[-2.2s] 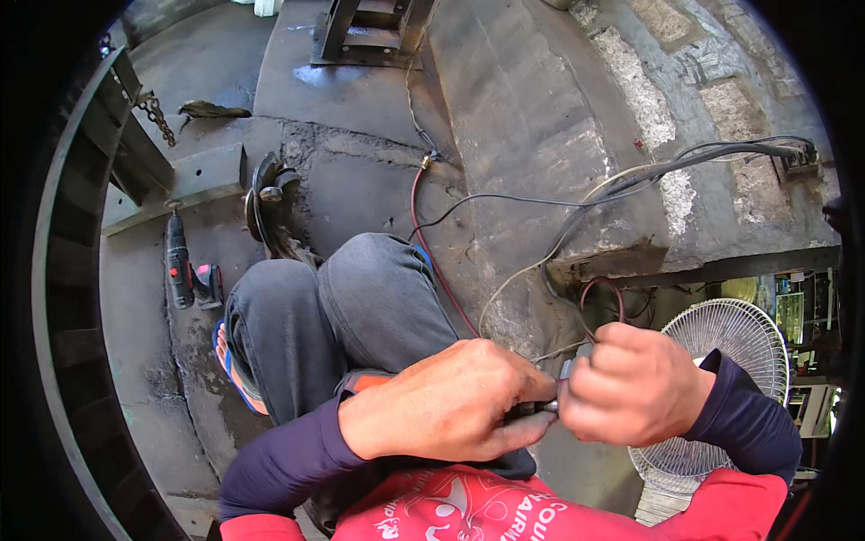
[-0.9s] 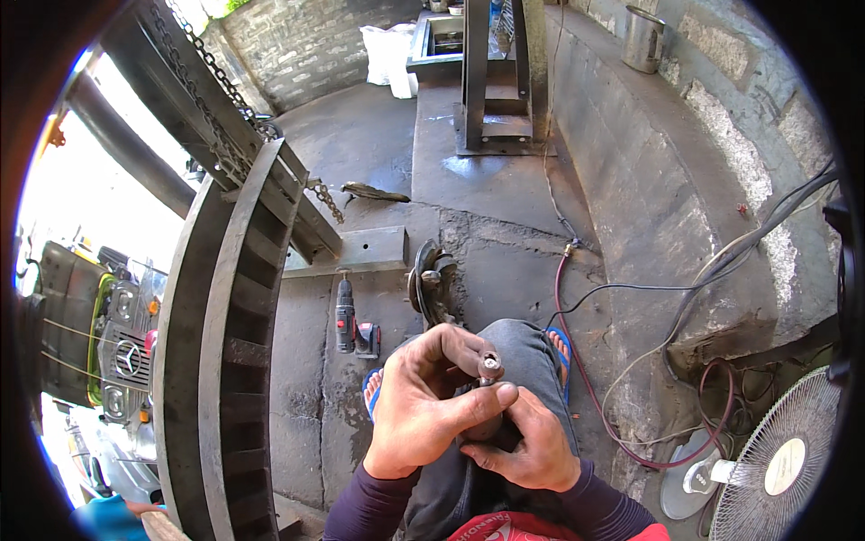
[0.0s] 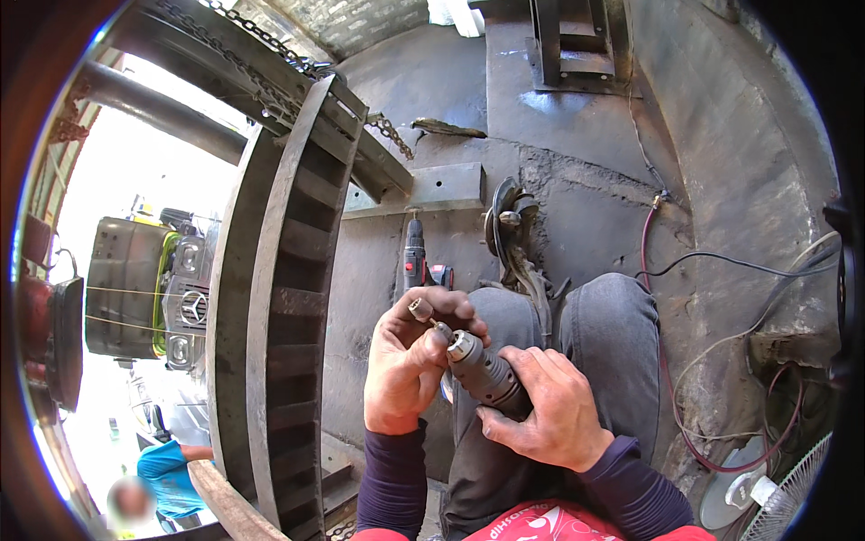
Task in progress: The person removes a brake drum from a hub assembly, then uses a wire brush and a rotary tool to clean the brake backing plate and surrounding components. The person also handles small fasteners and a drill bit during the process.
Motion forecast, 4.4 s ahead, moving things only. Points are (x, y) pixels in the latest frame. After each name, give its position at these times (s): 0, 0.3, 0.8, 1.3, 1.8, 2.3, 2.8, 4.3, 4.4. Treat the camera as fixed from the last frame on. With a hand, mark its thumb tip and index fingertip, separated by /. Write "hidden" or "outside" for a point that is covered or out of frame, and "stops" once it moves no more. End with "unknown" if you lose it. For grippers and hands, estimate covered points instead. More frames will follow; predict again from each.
gray rotary tool: (489, 377) (481, 374) (480, 371) (478, 370) (479, 370) (479, 370) (477, 370) (510, 351) (510, 351)
grinding bit with cylindrical head: (422, 310) (413, 309) (411, 306) (411, 306) (410, 304) (410, 302) (389, 293) (472, 410) (472, 410)
small metal collet nut: (443, 331) (435, 331) (434, 327) (433, 326) (431, 324) hidden hidden (465, 397) (464, 397)
left hand: (431, 337)/(451, 300) (420, 336)/(446, 305) (415, 328)/(444, 312) (417, 330)/(445, 302) (424, 330)/(445, 300) (420, 327)/(434, 300) (396, 320)/(416, 305) (444, 399)/(470, 386) (442, 400)/(470, 388)

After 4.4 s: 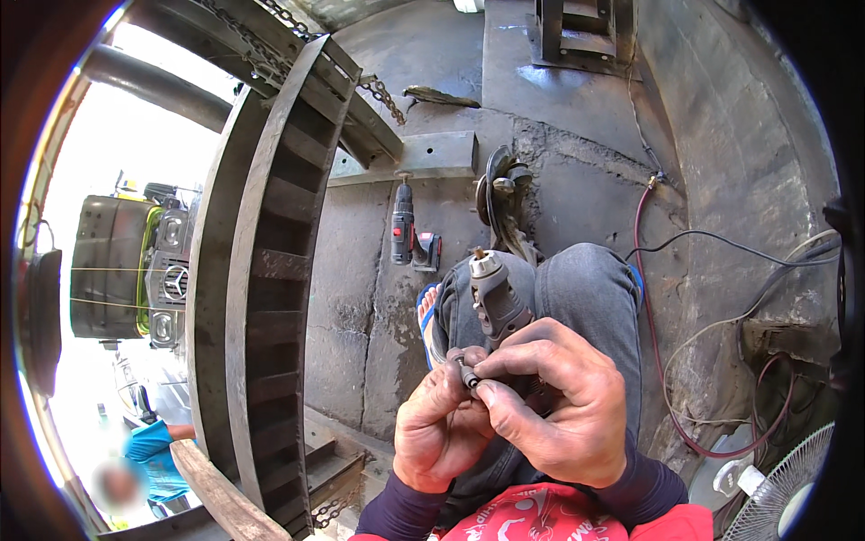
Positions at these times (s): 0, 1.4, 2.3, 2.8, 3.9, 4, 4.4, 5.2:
grinding bit with cylindrical head: (469, 379) (544, 396) hidden hidden (709, 368) (761, 352) hidden hidden
small metal collet nut: (461, 365) hidden hidden hidden (692, 365) hidden hidden hidden
left hand: (435, 368)/(466, 356) (535, 414)/(534, 381) (533, 417)/(534, 395) (543, 420)/(543, 398) (585, 418)/(587, 379) (587, 417)/(595, 375) (590, 418)/(597, 391) (594, 415)/(601, 389)
right hand: (490, 394)/(489, 371) (543, 406)/(546, 387) (540, 423)/(551, 397) (547, 420)/(557, 406) (697, 379)/(708, 358) (741, 364)/(747, 348) unknown

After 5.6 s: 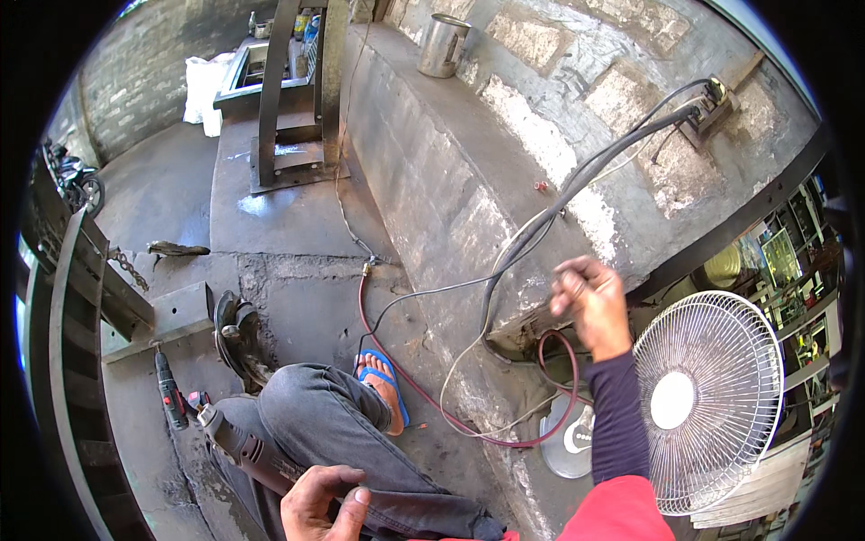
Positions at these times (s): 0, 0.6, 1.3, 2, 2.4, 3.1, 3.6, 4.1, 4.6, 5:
grinding bit with cylindrical head: hidden (439, 428) (396, 457) (422, 468) (417, 462) (421, 460) (419, 462) (424, 459) (408, 463) (424, 443)
small metal collet nut: hidden hidden (378, 458) (411, 471) (406, 466) (411, 467) (405, 466) (399, 466) (393, 466) (375, 468)
left hand: (366, 491)/(359, 471) (408, 479)/(394, 453) (376, 468)/(366, 448) (409, 479)/(405, 465) (403, 478)/(396, 462) (406, 479)/(401, 463) (401, 476)/(391, 460) (386, 473)/(381, 465) (384, 472)/(383, 458) (363, 472)/(361, 459)
right hand: (565, 275)/(561, 270) (460, 426)/(442, 407) (428, 442)/(388, 437) (422, 384)/(371, 443) (419, 481)/(411, 449) (418, 470)/(414, 447) (419, 469)/(418, 453) (419, 467)/(419, 448) (400, 480)/(398, 456) (430, 444)/(412, 435)

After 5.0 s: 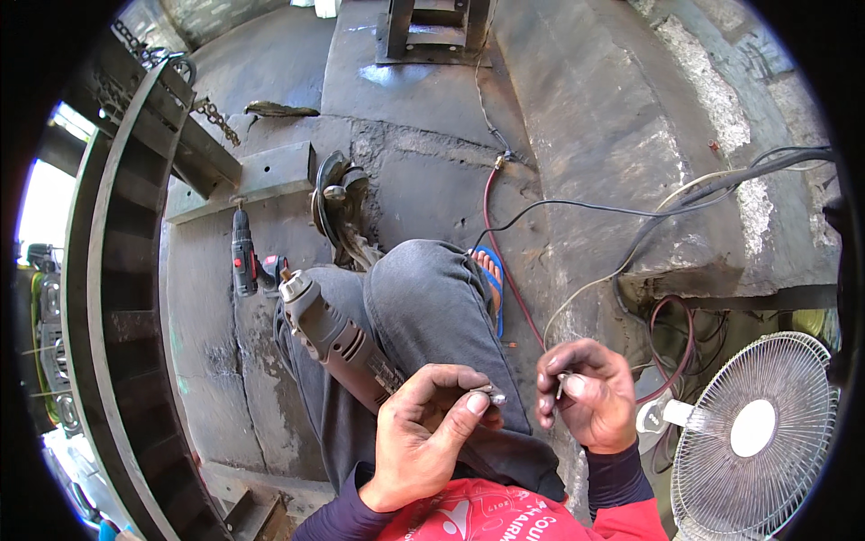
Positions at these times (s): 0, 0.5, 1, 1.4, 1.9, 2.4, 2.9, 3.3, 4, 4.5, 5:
gray rotary tool: (341, 346) (341, 346) (341, 346) (341, 346) (341, 346) (341, 346) (341, 346) (341, 346) (445, 406) (471, 387) (495, 355)
grinding bit with cylindrical head: (562, 383) hidden hidden hidden hidden hidden (394, 346) (378, 281) (477, 385) (506, 359) (535, 326)
small metal collet nut: (496, 398) (517, 396) (683, 270) (731, 215) hidden hidden hidden hidden hidden hidden hidden
left hand: (480, 399)/(481, 382) (504, 404)/(497, 385) (496, 383)/(494, 373) (485, 373)/(489, 362) (494, 379)/(498, 369) (440, 385)/(452, 367) (395, 369)/(375, 346) (344, 325)/(284, 271) (477, 394)/(454, 349) (486, 385)/(482, 330) (493, 373)/(502, 311)
right hand: (570, 386)/(551, 368) (519, 412)/(524, 382) (646, 345)/(640, 327) (728, 219)/(733, 213) (728, 219)/(733, 209) (529, 365)/(521, 334) (407, 360)/(392, 327) (386, 282)/(379, 268) (498, 391)/(475, 363) (525, 360)/(504, 339) (547, 338)/(531, 304)

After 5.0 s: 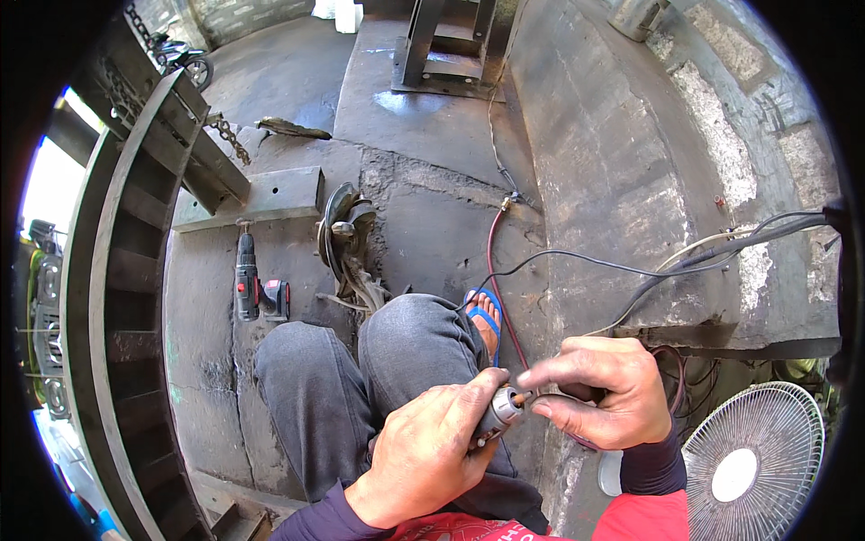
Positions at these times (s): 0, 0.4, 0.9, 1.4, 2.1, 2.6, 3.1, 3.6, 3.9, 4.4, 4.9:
gray rotary tool: (493, 415) (468, 410) (477, 417) (472, 414) (465, 417) (465, 419) (467, 422) (466, 422) (468, 423) (468, 425) (486, 424)
grinding bit with cylindrical head: (534, 395) (677, 305) (727, 259) (729, 245) hidden hidden hidden hidden hidden (733, 248) hidden
slim metal burr bit: (723, 232) (723, 232) (723, 232) (723, 232) (728, 236) hidden hidden hidden hidden (731, 271) (700, 299)
left hand: (490, 428)/(504, 377) (485, 417)/(487, 362) (493, 419)/(487, 370) (487, 419)/(482, 368) (481, 420)/(475, 369) (481, 422)/(478, 369) (481, 423)/(480, 371) (481, 422)/(478, 369) (484, 423)/(481, 372) (482, 425)/(480, 372) (504, 433)/(495, 377)
right hand: (543, 406)/(532, 376) (652, 359)/(645, 339) (725, 258)/(730, 255) (725, 247)/(730, 239) (727, 236)/(728, 225) (720, 235)/(721, 224) (724, 230)/(730, 220) (721, 237)/(723, 229) (720, 234)/(720, 221) (739, 272)/(737, 261) (724, 266)/(727, 262)

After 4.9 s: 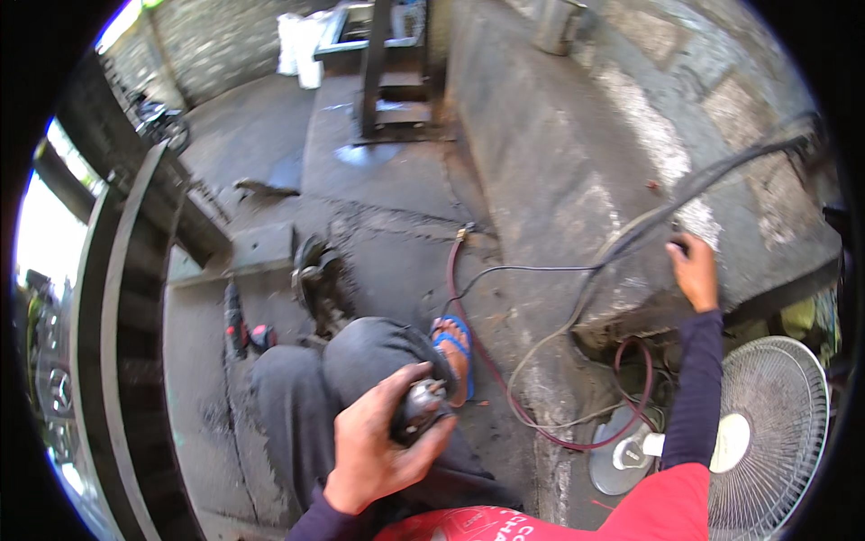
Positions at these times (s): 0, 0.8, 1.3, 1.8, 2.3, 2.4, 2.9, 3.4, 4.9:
small metal collet nut: (674, 242) (601, 290) (477, 357) hidden hidden hidden hidden (455, 355) (429, 374)
slim metal burr bit: (633, 279) (453, 381) (455, 380) (457, 372) (462, 368) (462, 372) (456, 372) (461, 364) (467, 357)
left hand: (443, 421)/(422, 369) (453, 423)/(431, 371) (455, 418)/(431, 362) (450, 395)/(444, 370) (455, 395)/(444, 369) (457, 395)/(444, 369) (454, 393)/(443, 372) (450, 393)/(444, 369) (449, 380)/(441, 360)
right hand: (669, 245)/(672, 240) (459, 393)/(447, 364) (477, 370)/(469, 343) (477, 374)/(468, 356) (481, 366)/(474, 348) (479, 371)/(469, 353) (474, 371)/(461, 355) (480, 372)/(464, 330) (489, 362)/(466, 341)

